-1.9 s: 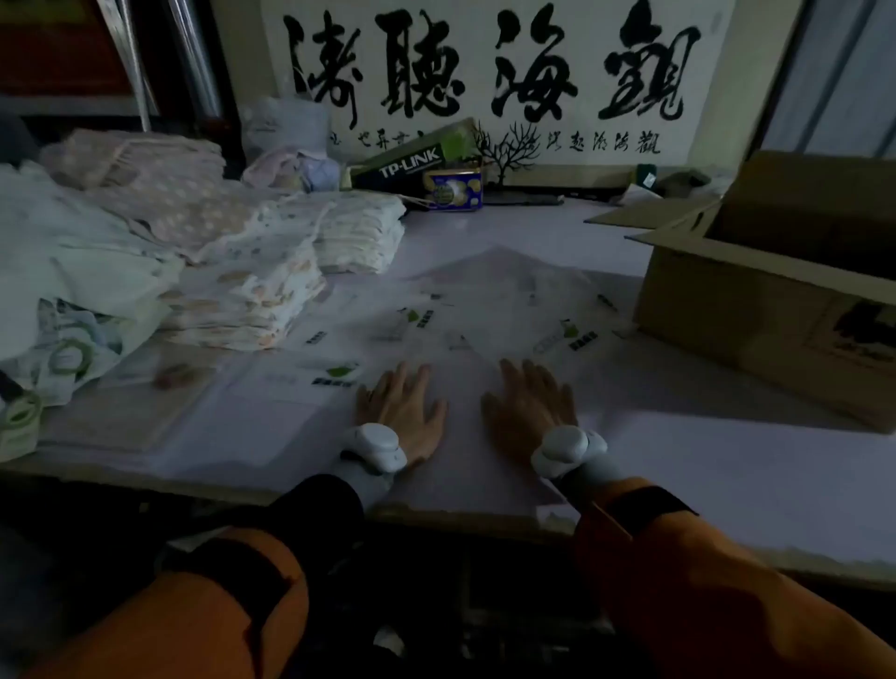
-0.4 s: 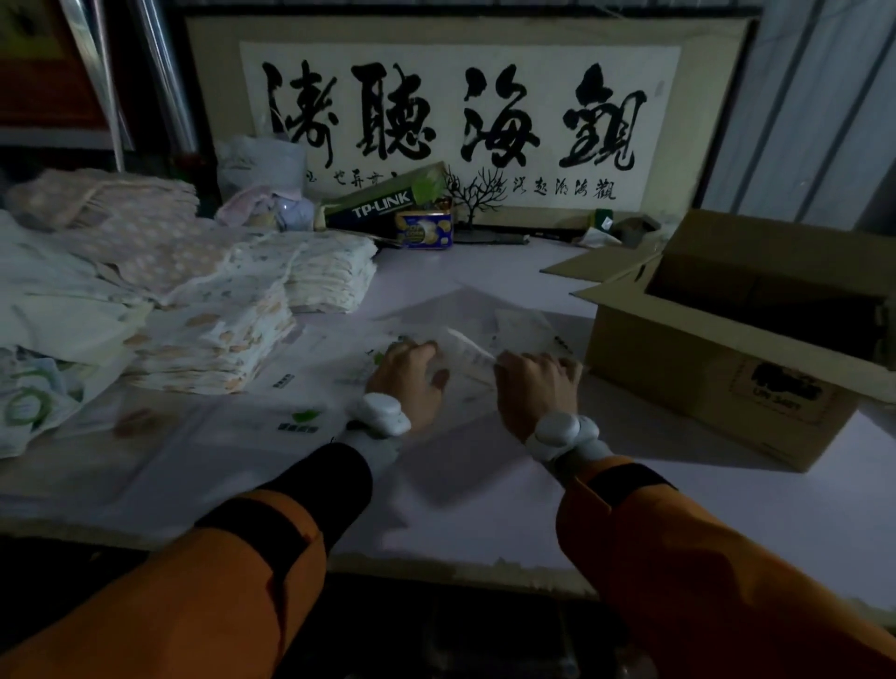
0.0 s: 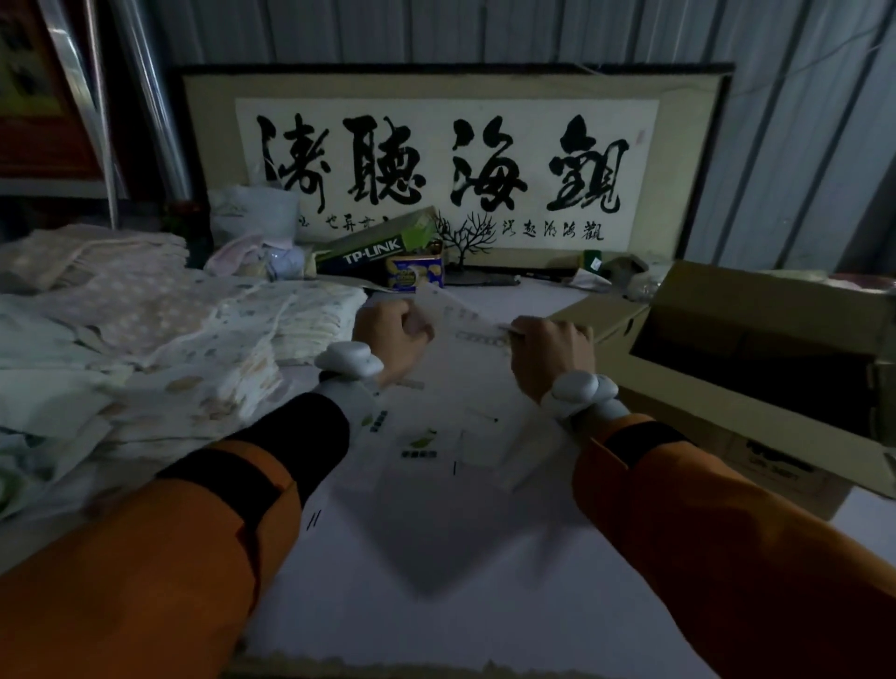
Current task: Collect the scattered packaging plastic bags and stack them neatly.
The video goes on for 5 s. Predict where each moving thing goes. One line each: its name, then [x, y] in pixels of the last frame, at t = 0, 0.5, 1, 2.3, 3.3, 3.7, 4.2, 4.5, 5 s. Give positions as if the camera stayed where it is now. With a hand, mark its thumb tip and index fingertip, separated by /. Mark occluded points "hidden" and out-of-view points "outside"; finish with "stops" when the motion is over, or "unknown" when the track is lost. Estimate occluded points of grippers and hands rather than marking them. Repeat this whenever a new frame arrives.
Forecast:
frosted plastic bag with green logo: [459, 350] [450, 445] [434, 535] [449, 544] [455, 538] [455, 538] [455, 538] [455, 538] hidden
frosted plastic bag with green logo: [357, 412] [357, 412] [357, 412] [357, 412] [357, 412] [344, 412] [396, 440] [446, 486] [452, 534]
left hand: [430, 327]/[412, 333] [400, 426]/[410, 424] [375, 519]/[393, 528] [429, 620]/[428, 535] [370, 468]/[357, 471] [353, 434]/[337, 420] [392, 428]/[377, 456] [398, 486]/[377, 505] [394, 506]/[382, 488]
right hand: [519, 333]/[513, 343] [495, 434]/[492, 446] [462, 539]/[486, 546] [437, 559]/[456, 506] [431, 494]/[439, 479] [432, 491]/[439, 477] [470, 479]/[478, 477] [521, 463]/[509, 471] [507, 504]/[527, 494]

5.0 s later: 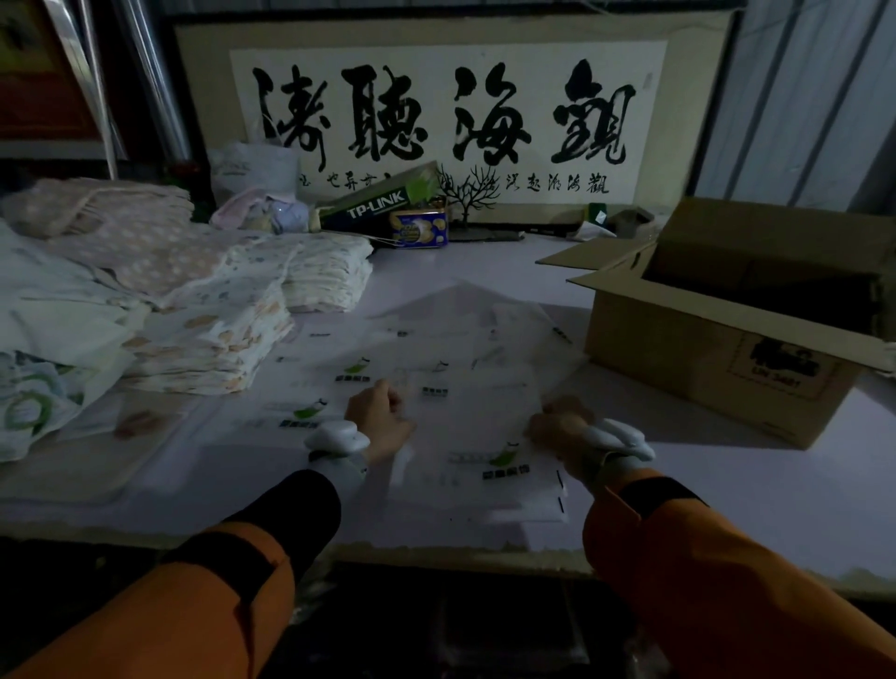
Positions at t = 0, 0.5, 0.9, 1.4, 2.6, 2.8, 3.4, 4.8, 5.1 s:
frosted plastic bag with green logo: [469, 431] [466, 439] [467, 445] [426, 454] [426, 454] [426, 454] [426, 454] [426, 454] hidden
frosted plastic bag with green logo: [294, 395] [294, 395] [294, 395] [294, 395] [308, 396] [333, 400] [407, 436] [463, 410] [465, 446]
left hand: [411, 420]/[399, 405] [404, 446]/[399, 423] [403, 447]/[399, 428] [375, 426]/[367, 425] [364, 383]/[355, 392] [394, 393]/[395, 396] [387, 376]/[391, 416] [407, 383]/[410, 381] [407, 418]/[397, 432]
right hand: [518, 417]/[537, 412] [519, 419]/[535, 410] [521, 422]/[541, 411] [478, 412]/[498, 392] [409, 396]/[409, 412] [407, 379]/[399, 412] [456, 362]/[441, 376] [519, 381]/[517, 386] [529, 422]/[533, 419]

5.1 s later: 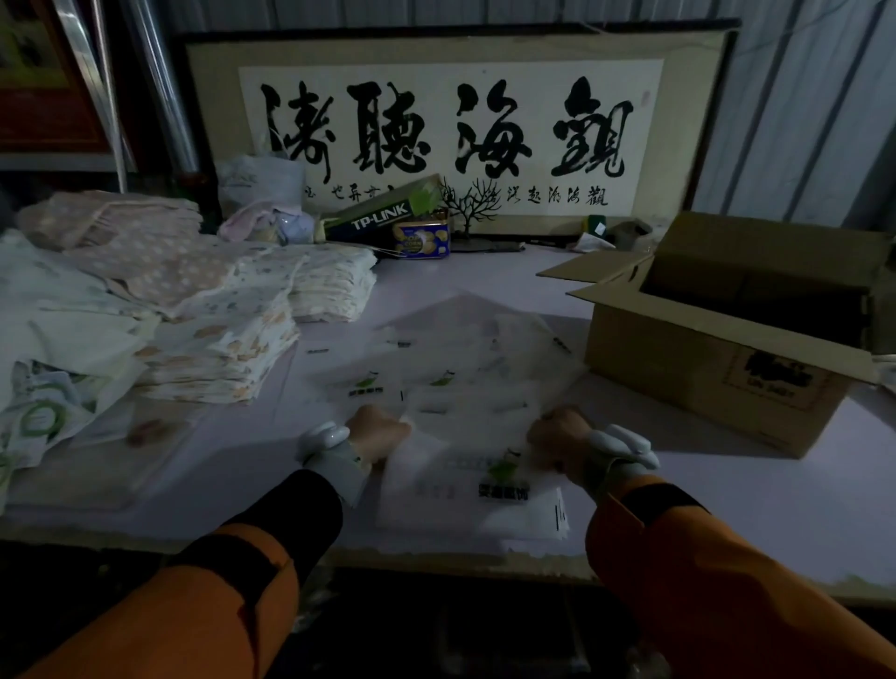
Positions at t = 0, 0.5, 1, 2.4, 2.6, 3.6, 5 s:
frosted plastic bag with green logo: [469, 455] [475, 459] [474, 460] [472, 498] stops
frosted plastic bag with green logo: [347, 370] [347, 370] [347, 370] [347, 370] [347, 370] [339, 357] [471, 444]
left hand: [412, 427]/[402, 441] [411, 429]/[404, 443] [421, 429]/[412, 430] [366, 386]/[360, 385] [342, 374]/[332, 377] [308, 376]/[310, 386] [419, 436]/[413, 442]
right hand: [531, 431]/[535, 429] [537, 434]/[540, 433] [533, 419]/[546, 419] [446, 381]/[458, 370] [409, 368]/[423, 360] [374, 343]/[369, 352] [526, 433]/[531, 429]

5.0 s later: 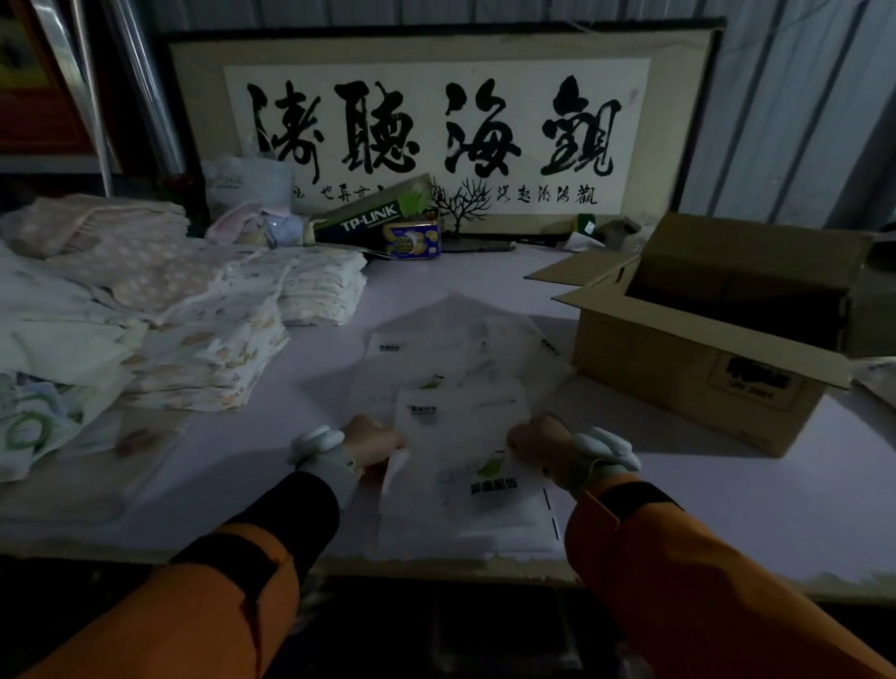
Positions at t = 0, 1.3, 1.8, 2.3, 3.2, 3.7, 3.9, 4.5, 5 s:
frosted plastic bag with green logo: [459, 448] [464, 467] [469, 490] [469, 490] [469, 490] [469, 490] [469, 490] [469, 490] hidden
frosted plastic bag with green logo: [420, 364] [420, 364] [420, 364] [416, 371] [410, 322] [455, 360] [461, 382] [459, 449] [463, 461]
left hand: [406, 442]/[401, 448] [404, 460]/[391, 470] [388, 392]/[372, 407] [385, 376]/[357, 375] [371, 313]/[350, 287] [410, 359]/[392, 313] [416, 399]/[401, 352] [404, 432]/[393, 458] [409, 453]/[385, 470]

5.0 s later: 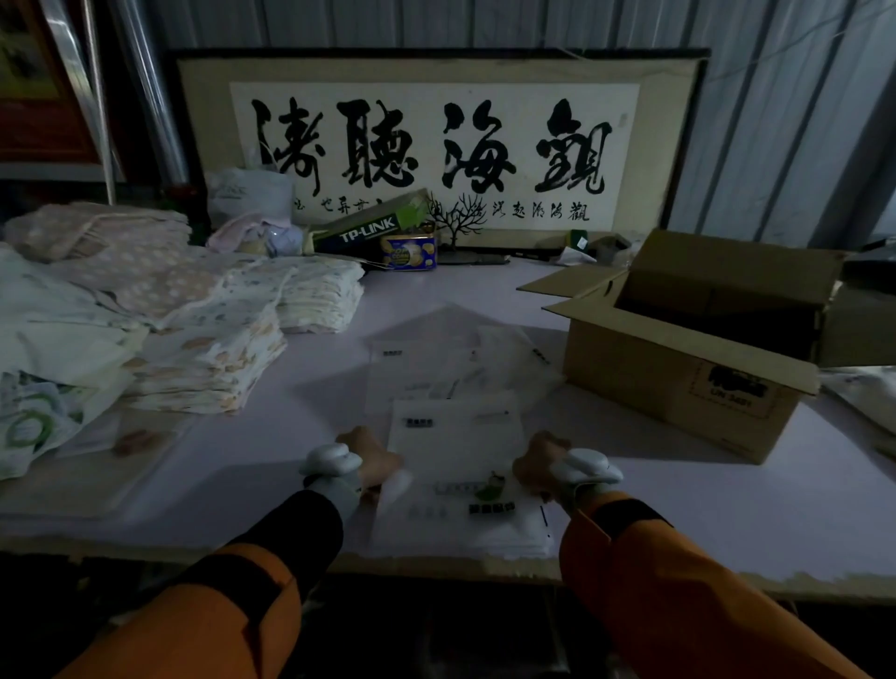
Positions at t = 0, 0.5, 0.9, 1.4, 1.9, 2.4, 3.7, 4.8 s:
frosted plastic bag with green logo: [456, 465] [457, 469] [461, 483] [461, 483] [461, 483] [461, 483] [461, 483] hidden
frosted plastic bag with green logo: [473, 365] [473, 365] [473, 365] [473, 365] [478, 364] [471, 333] [459, 372] [458, 465]
left hand: [403, 454]/[380, 471] [403, 461]/[383, 472] [404, 443]/[383, 440] [423, 385]/[410, 397] [449, 389]/[423, 383] [443, 339]/[434, 348] [401, 335]/[407, 364] [395, 458]/[387, 460]
right hand: [518, 464]/[526, 457] [514, 460]/[532, 475] [515, 442]/[526, 438] [502, 388]/[506, 387] [494, 383]/[519, 367] [483, 359]/[488, 334] [494, 305]/[476, 317] [527, 444]/[527, 440]

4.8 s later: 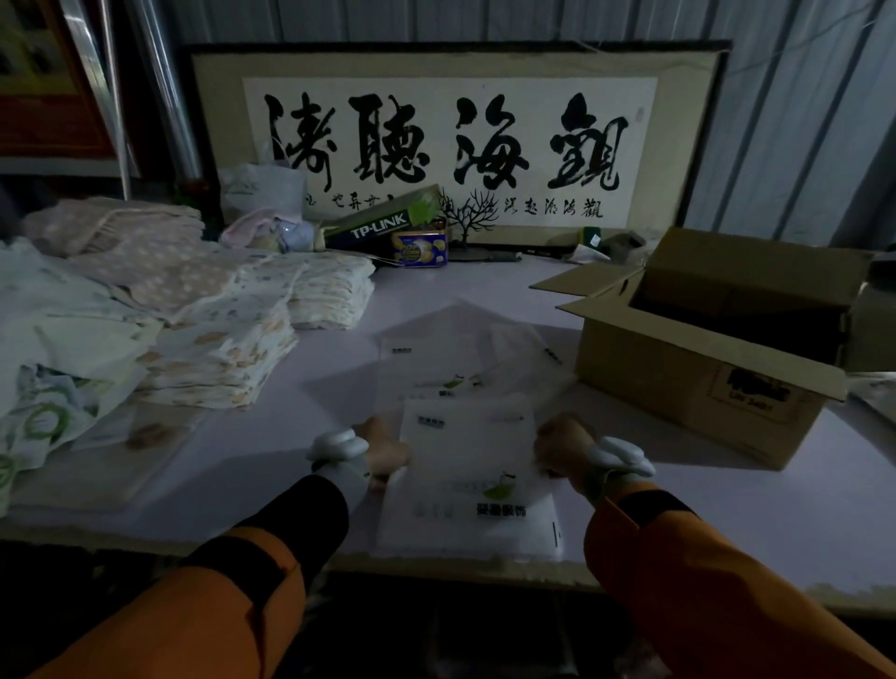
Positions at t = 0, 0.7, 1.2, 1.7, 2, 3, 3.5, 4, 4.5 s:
frosted plastic bag with green logo: [515, 364] [515, 364] [515, 364] [515, 364] [512, 359] [496, 303] [481, 308] [474, 313] [466, 351]
left hand: [405, 457]/[398, 459] [414, 450]/[400, 451] [412, 440]/[392, 439] [442, 401]/[423, 385] [459, 382]/[445, 371] [445, 317]/[442, 319] [426, 351]/[433, 348] [448, 385]/[448, 374] [450, 373]/[456, 375]
right hand: [539, 445]/[539, 441] [535, 434]/[542, 431] [521, 434]/[530, 434] [539, 408]/[547, 408] [541, 386]/[564, 381] [510, 334]/[511, 333] [492, 336]/[493, 332] [464, 340]/[449, 337] [461, 362]/[459, 357]

